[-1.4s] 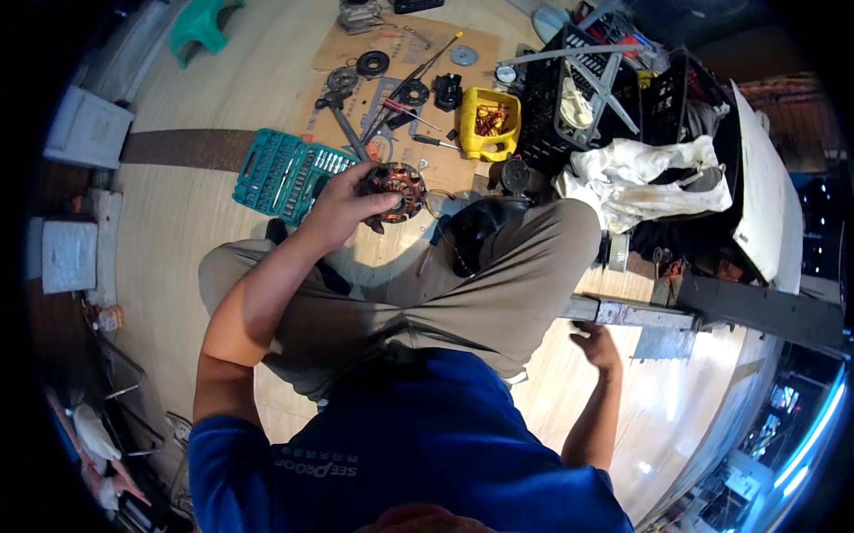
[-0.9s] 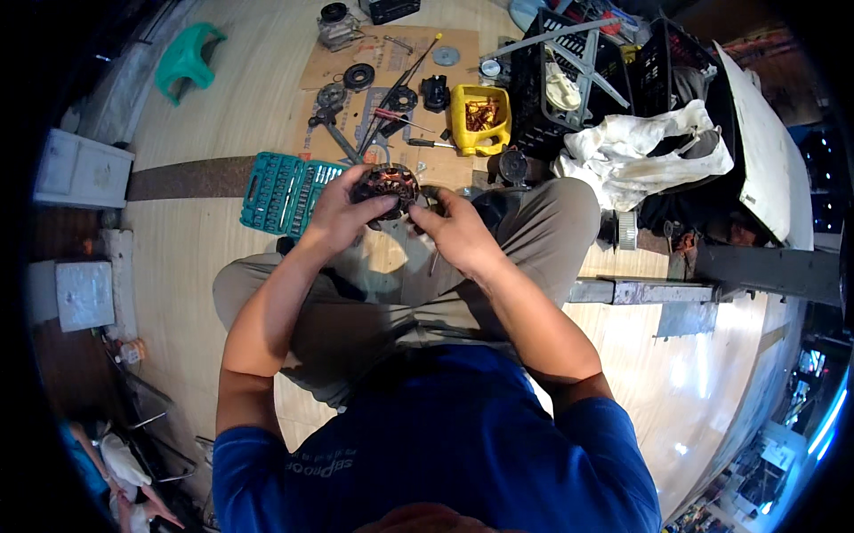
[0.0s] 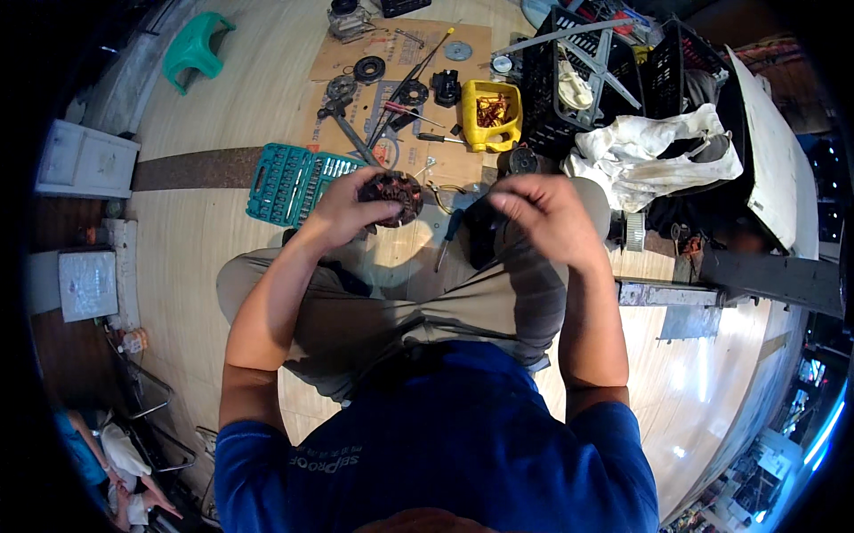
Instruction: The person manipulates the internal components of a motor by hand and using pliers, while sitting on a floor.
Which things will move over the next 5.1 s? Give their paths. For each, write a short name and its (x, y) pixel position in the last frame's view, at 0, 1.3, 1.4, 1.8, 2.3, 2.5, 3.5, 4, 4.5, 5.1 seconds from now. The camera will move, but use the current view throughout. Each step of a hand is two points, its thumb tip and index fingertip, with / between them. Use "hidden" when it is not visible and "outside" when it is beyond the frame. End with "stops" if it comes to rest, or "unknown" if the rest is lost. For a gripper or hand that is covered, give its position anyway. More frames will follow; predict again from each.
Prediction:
motor rotor with copper windings: (392, 199) (379, 176) (386, 171) (384, 185) (376, 175) (384, 182) (386, 180) (401, 192) (397, 210) (377, 174)
strand of copper wire: (460, 204) hidden hidden (417, 186) (439, 184) (452, 182) hidden hidden (434, 188) hidden
left hand: (395, 209)/(398, 182) (370, 170)/(379, 161) (379, 167)/(387, 158) (381, 182)/(384, 164) (373, 172)/(376, 159) (388, 196)/(385, 166) (376, 180)/(385, 161) (399, 195)/(399, 171) (400, 225)/(399, 194) (379, 172)/(379, 156)
right hand: (495, 202)/(495, 197) (593, 229)/(597, 202) (487, 209)/(489, 168) (425, 194)/(431, 187) (458, 237)/(460, 233) (485, 182)/(486, 176) (613, 335)/(610, 335) (503, 218)/(514, 179) (442, 182)/(451, 182) (471, 227)/(476, 222)

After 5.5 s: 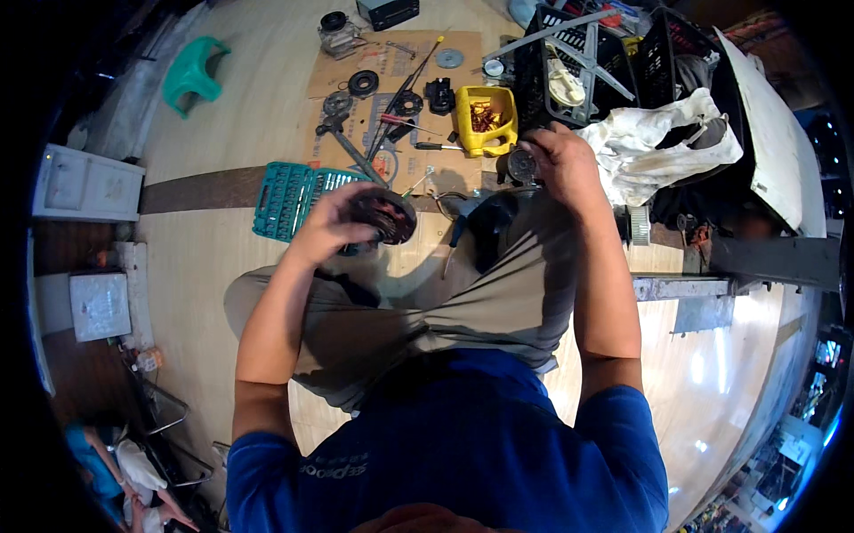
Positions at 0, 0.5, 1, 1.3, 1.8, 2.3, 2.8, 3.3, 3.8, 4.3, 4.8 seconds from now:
motor rotor with copper windings: (386, 216) (356, 182) (363, 187) (373, 193) (386, 198) (398, 216) (396, 211) (391, 208) (402, 231) (408, 242) (412, 241)
strand of copper wire: hidden hidden hidden hidden hidden (431, 198) (445, 199) (449, 197) (481, 198) (498, 198) (499, 198)
left hand: (374, 236)/(382, 195) (345, 178)/(355, 162) (354, 184)/(362, 171) (368, 194)/(370, 178) (392, 210)/(385, 184) (399, 232)/(399, 201) (395, 216)/(403, 194) (395, 225)/(386, 194) (394, 247)/(405, 213) (403, 261)/(415, 220) (409, 259)/(409, 223)
right hand: (529, 148)/(530, 139) (659, 268)/(660, 265) (672, 372)/(669, 380) (671, 417)/(670, 421) (535, 218)/(547, 187) (435, 198)/(441, 190) (457, 207)/(464, 205) (484, 201)/(495, 198) (525, 196)/(530, 193) (551, 186)/(555, 182) (564, 181)/(566, 172)

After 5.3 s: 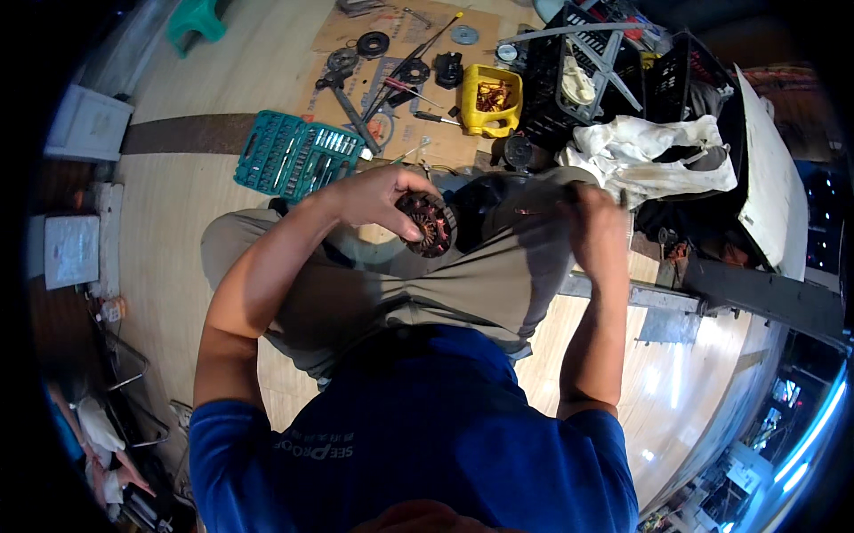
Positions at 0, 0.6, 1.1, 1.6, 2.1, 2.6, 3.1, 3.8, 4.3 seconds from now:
motor rotor with copper windings: (427, 224) (453, 215) (439, 192) (436, 207) (434, 203) (433, 195) (433, 196) (428, 190) (395, 181)
strand of copper wire: (523, 212) hidden hidden (455, 194) (460, 198) (465, 202) (470, 206) (447, 245) (428, 276)
left hand: (414, 242)/(441, 210) (451, 211)/(457, 182) (424, 182)/(447, 177) (421, 185)/(453, 178) (419, 182)/(446, 174) (424, 183)/(440, 165) (436, 202)/(443, 165) (426, 195)/(431, 159) (368, 160)/(415, 149)
right hand: (565, 204)/(573, 188) (469, 227)/(490, 221) (451, 215)/(471, 207) (462, 207)/(471, 207) (459, 220)/(465, 213) (471, 216)/(478, 211) (485, 212)/(491, 205) (480, 224)/(483, 215) (447, 311)/(436, 276)

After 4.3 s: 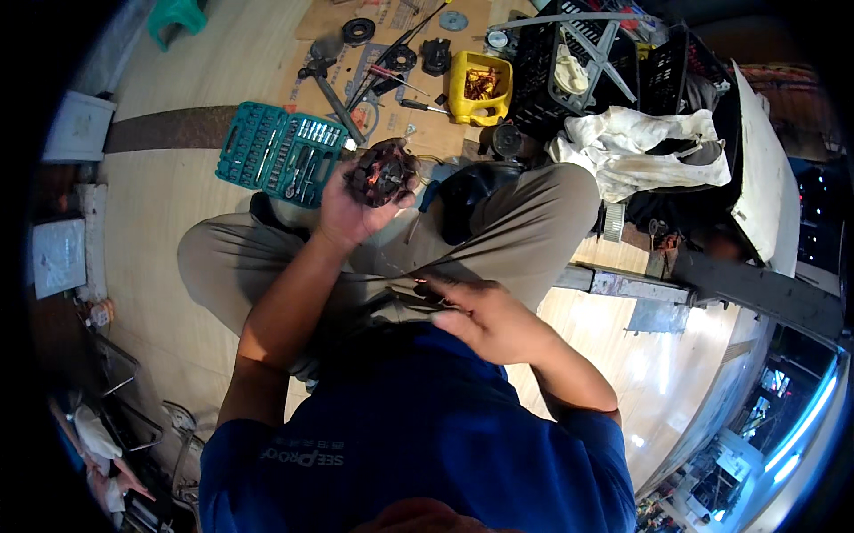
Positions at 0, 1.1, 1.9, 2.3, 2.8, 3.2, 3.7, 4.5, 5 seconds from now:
motor rotor with copper windings: (382, 176) (377, 189) (416, 210) (409, 192) (415, 199) (423, 184) (398, 155) (414, 100) (406, 128)
strand of copper wire: (416, 280) (424, 169) (441, 162) hidden hidden hidden (472, 222) hidden hidden
left hand: (353, 154)/(403, 142) (352, 161)/(397, 153) (416, 188)/(432, 176) (434, 210)/(413, 157) (427, 222)/(418, 150) (408, 174)/(423, 163) (376, 153)/(394, 141) (412, 106)/(412, 73) (387, 118)/(401, 106)
right hand: (436, 318)/(424, 279) (440, 181)/(446, 174) (460, 141)/(456, 140) (466, 171)/(463, 164) (436, 209)/(429, 213) (447, 192)/(435, 193) (500, 255)/(495, 251) (555, 149)/(551, 137) (463, 143)/(456, 121)

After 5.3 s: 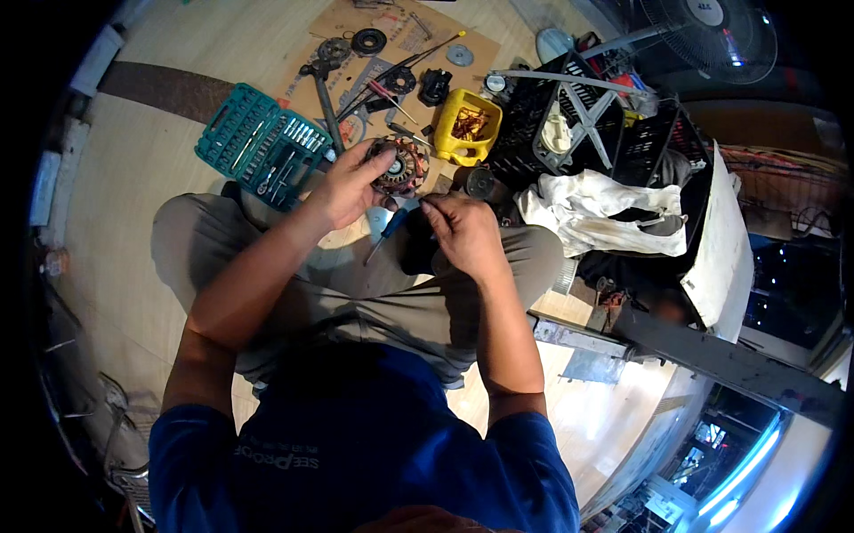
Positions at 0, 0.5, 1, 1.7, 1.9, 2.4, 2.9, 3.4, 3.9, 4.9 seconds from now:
motor rotor with copper windings: (398, 167) (401, 168) (400, 167) (400, 182) (385, 161) (400, 193) (399, 175) (422, 213) (422, 228) (408, 205)
strand of copper wire: (416, 200) (426, 201) (433, 199) (452, 211) (458, 214) (477, 232) (491, 245) (471, 242) (464, 210) (477, 238)
left hand: (388, 150)/(405, 145) (395, 157)/(405, 148) (389, 151)/(405, 152) (405, 178)/(409, 167) (381, 145)/(389, 144) (406, 189)/(407, 170) (385, 153)/(406, 160) (416, 203)/(428, 191) (425, 206)/(433, 207) (417, 207)/(412, 185)
right hand: (429, 209)/(434, 209) (438, 210)/(440, 207) (443, 202)/(442, 199) (503, 190)/(506, 177) (491, 245)/(489, 230) (573, 207)/(575, 198) (551, 315)/(552, 310) (545, 320)/(563, 287) (473, 223)/(474, 219) (554, 267)/(558, 248)

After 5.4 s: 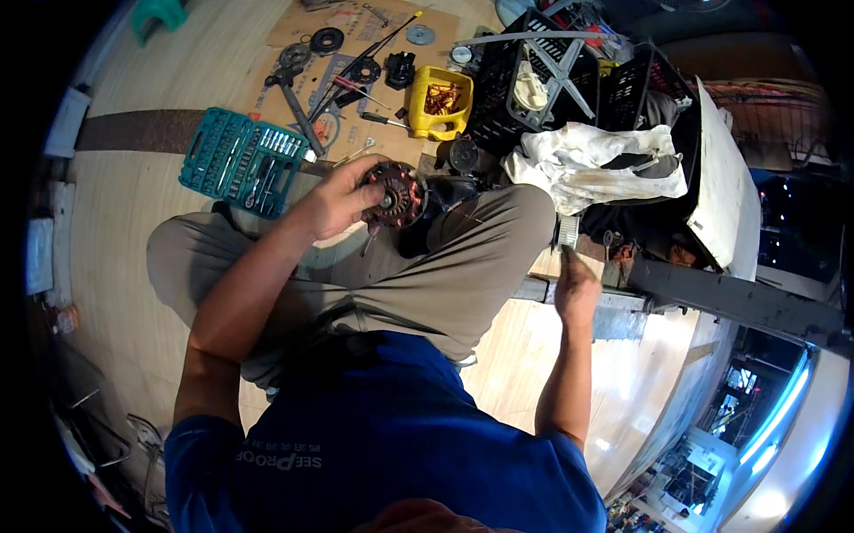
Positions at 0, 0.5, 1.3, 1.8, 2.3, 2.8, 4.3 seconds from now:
motor rotor with copper windings: (394, 195) (399, 210) (399, 188) (401, 197) (397, 215) (387, 181) (404, 205)
strand of copper wire: (470, 217) (469, 227) (439, 230) (442, 220) (446, 200) (441, 223) (442, 240)
left hand: (382, 184)/(400, 166) (401, 215)/(398, 183) (399, 187)/(396, 166) (401, 201)/(395, 173) (393, 202)/(404, 185) (376, 162)/(392, 163) (396, 189)/(405, 181)
right hand: (565, 261)/(566, 248) (602, 273)/(608, 255) (532, 346)/(531, 342) (498, 260)/(510, 229) (462, 203)/(466, 206) (478, 262)/(485, 262) (526, 350)/(532, 332)

